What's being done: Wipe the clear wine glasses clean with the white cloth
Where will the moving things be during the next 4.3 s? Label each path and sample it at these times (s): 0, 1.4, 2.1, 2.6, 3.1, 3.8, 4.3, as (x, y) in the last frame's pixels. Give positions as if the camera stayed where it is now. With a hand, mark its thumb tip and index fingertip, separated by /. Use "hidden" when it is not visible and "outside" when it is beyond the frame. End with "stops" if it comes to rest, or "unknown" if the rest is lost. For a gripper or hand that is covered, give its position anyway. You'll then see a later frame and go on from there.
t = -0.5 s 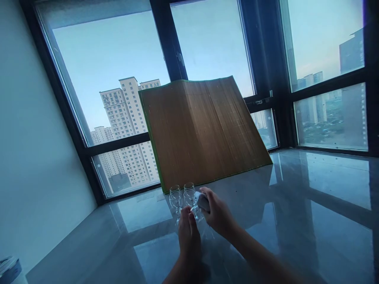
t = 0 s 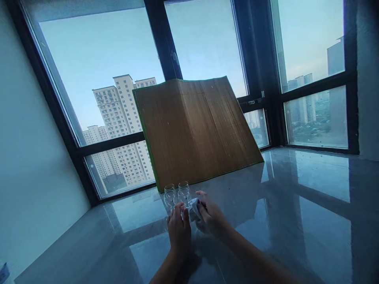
white cloth: (195, 211) (189, 216) (194, 225) (194, 222) (195, 217) (198, 215) (195, 210)
clear wine glass: (188, 210) (184, 213) (188, 222) (189, 222) (190, 219) (191, 215) (189, 213)
left hand: (186, 208)/(186, 205) (180, 210)/(183, 207) (180, 214)/(188, 213) (182, 213)/(189, 213) (179, 212)/(188, 213) (179, 211)/(188, 213) (178, 210)/(186, 211)
right hand: (199, 203)/(195, 195) (193, 241)/(186, 196) (193, 237)/(186, 198) (197, 227)/(187, 202) (200, 213)/(192, 194) (200, 209)/(195, 189) (194, 221)/(195, 187)

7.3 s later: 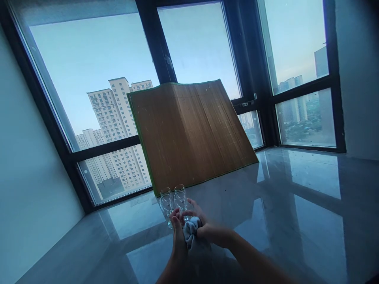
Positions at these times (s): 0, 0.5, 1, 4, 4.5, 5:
white cloth: (191, 230) (192, 230) (197, 223) (194, 215) (202, 199) (199, 205)
clear wine glass: (186, 220) (188, 219) (192, 216) (212, 189) stops
clear wine glass: (181, 203) (181, 203) (181, 203) (187, 219) (192, 210) (188, 210)
left hand: (173, 216)/(178, 210) (180, 214)/(181, 212) (178, 219)/(179, 212) (191, 217)/(183, 207) (196, 219)/(188, 207) (193, 217)/(185, 206)
right hand: (199, 238)/(185, 200) (200, 236)/(187, 202) (203, 226)/(192, 198) (197, 222)/(193, 191) (205, 205)/(203, 185) (200, 198)/(199, 189)

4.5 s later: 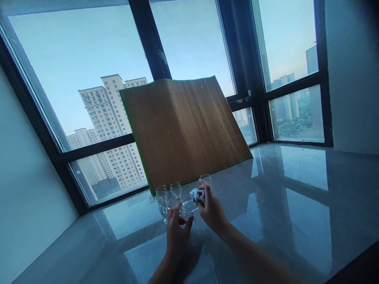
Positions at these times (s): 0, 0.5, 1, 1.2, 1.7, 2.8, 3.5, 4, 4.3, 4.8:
white cloth: (197, 196) (195, 202) (198, 203) (198, 203) (191, 205) (191, 211) (200, 194) (192, 211) (196, 209) (191, 212)
clear wine glass: (188, 207) (184, 206) (187, 207) (187, 207) (185, 208) (182, 212) (177, 204) (165, 203) (170, 206) (179, 205)
left hand: (192, 215)/(184, 204) (188, 213)/(181, 203) (188, 214)/(182, 203) (188, 214)/(181, 202) (184, 211)/(177, 201) (175, 211)/(184, 210) (175, 210)/(176, 204) (166, 207)/(177, 208) (167, 206)/(180, 210) (178, 207)/(186, 205)
right hand: (201, 201)/(198, 181) (196, 194)/(195, 186) (195, 200)/(203, 183) (196, 199)/(201, 183) (189, 224)/(189, 187) (193, 213)/(186, 196) (199, 194)/(198, 182) (192, 218)/(187, 200) (198, 215)/(193, 201) (192, 218)/(189, 199)

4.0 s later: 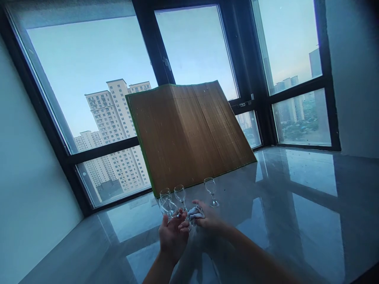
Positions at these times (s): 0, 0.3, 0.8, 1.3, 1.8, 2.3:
white cloth: (195, 215) (200, 213) (195, 215) (197, 219) (201, 207) (213, 202)
clear wine glass: (168, 206) (173, 209) (182, 209) (187, 210) (196, 203) (206, 196)
left hand: (170, 210)/(181, 211) (170, 209)/(184, 214) (181, 210)/(189, 209) (186, 211)/(195, 206) (181, 211)/(186, 213) (165, 213)/(159, 215)
right hand: (195, 221)/(190, 203) (202, 218)/(196, 204) (195, 222)/(192, 203) (196, 226)/(190, 204) (197, 213)/(198, 201) (209, 205)/(212, 194)

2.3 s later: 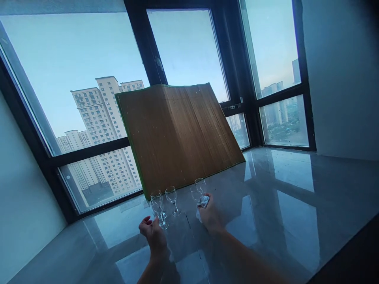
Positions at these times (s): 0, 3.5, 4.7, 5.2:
white cloth: (204, 202) (185, 215) (187, 226) (187, 225)
clear wine glass: (197, 196) (209, 198) stops
clear wine glass: (158, 211) (173, 216) (181, 222) (182, 222)
left hand: (157, 215)/(150, 218) (174, 219)/(171, 211) unknown
right hand: (200, 205)/(204, 195) (186, 220)/(187, 203) (185, 243)/(188, 203) (184, 236)/(186, 204)

